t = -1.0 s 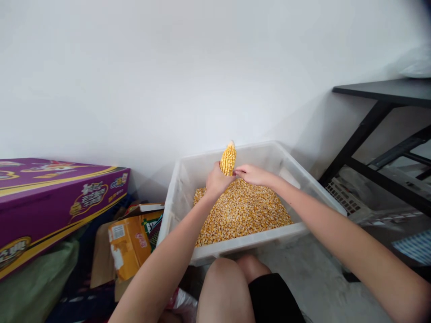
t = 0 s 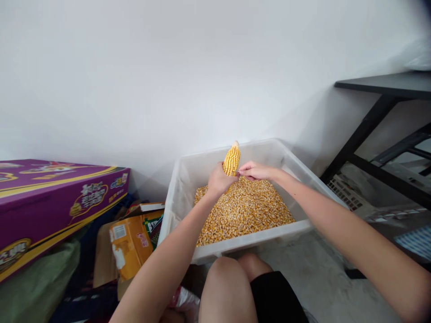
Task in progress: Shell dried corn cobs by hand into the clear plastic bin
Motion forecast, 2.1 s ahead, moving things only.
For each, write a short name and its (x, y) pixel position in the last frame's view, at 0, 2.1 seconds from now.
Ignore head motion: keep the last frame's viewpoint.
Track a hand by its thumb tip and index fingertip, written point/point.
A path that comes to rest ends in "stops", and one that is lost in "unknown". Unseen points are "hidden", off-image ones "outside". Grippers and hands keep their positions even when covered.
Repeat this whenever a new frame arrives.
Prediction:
yellow dried corn cob: (231, 161) (233, 182)
left hand: (239, 177)/(227, 165) (237, 191)/(229, 187)
right hand: (239, 174)/(246, 179) (249, 181)/(247, 184)

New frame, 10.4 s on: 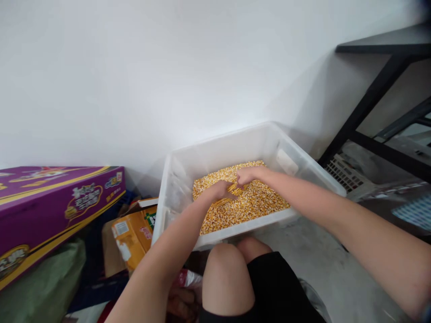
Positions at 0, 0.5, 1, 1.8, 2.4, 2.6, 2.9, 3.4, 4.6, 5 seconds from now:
left hand: (237, 200)/(236, 187) (234, 192)/(233, 184) (237, 187)/(233, 188) (233, 186)/(233, 188) (236, 194)/(234, 182) (236, 194)/(234, 182) (236, 195)/(233, 183) (236, 195)/(232, 186) (236, 194)/(233, 185) (234, 188)/(238, 186)

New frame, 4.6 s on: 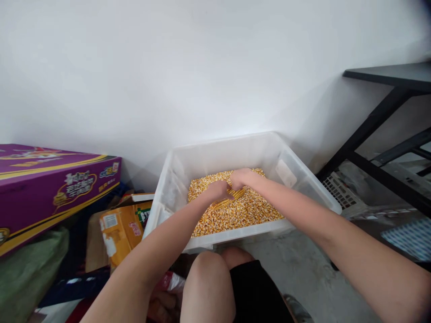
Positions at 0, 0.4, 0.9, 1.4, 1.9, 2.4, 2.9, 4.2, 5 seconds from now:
left hand: (234, 200)/(231, 190) (231, 194)/(236, 192) (228, 190)/(223, 190) (238, 200)/(228, 194) (234, 203)/(227, 197) (233, 204)/(225, 198) (232, 204)/(225, 197) (234, 192)/(237, 190) (236, 199)/(228, 193)
right hand: (237, 192)/(239, 188) (242, 195)/(247, 192) (246, 191)/(250, 191) (247, 191)/(251, 189) (243, 192)/(241, 188) (243, 191)/(246, 195) (239, 193)/(238, 189) (249, 186)/(252, 186) (244, 193)/(251, 187)

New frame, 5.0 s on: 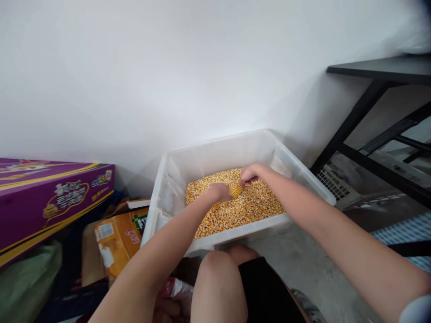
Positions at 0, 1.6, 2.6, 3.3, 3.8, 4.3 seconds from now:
left hand: (234, 198)/(226, 192) (233, 201)/(228, 194) (235, 197)/(234, 189) stops
right hand: (242, 191)/(248, 185) (237, 191)/(237, 187) (242, 186)/(245, 184) (244, 189)/(248, 185) (242, 191)/(245, 189) (235, 190)/(234, 186)

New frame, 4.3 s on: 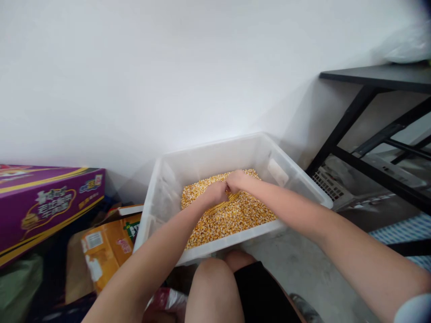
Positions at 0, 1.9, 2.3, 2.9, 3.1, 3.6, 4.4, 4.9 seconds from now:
left hand: (227, 200)/(229, 192) (232, 200)/(225, 195) (231, 199)/(224, 196) (230, 199)/(230, 191) (231, 199)/(232, 190) (230, 193)/(229, 196) stops

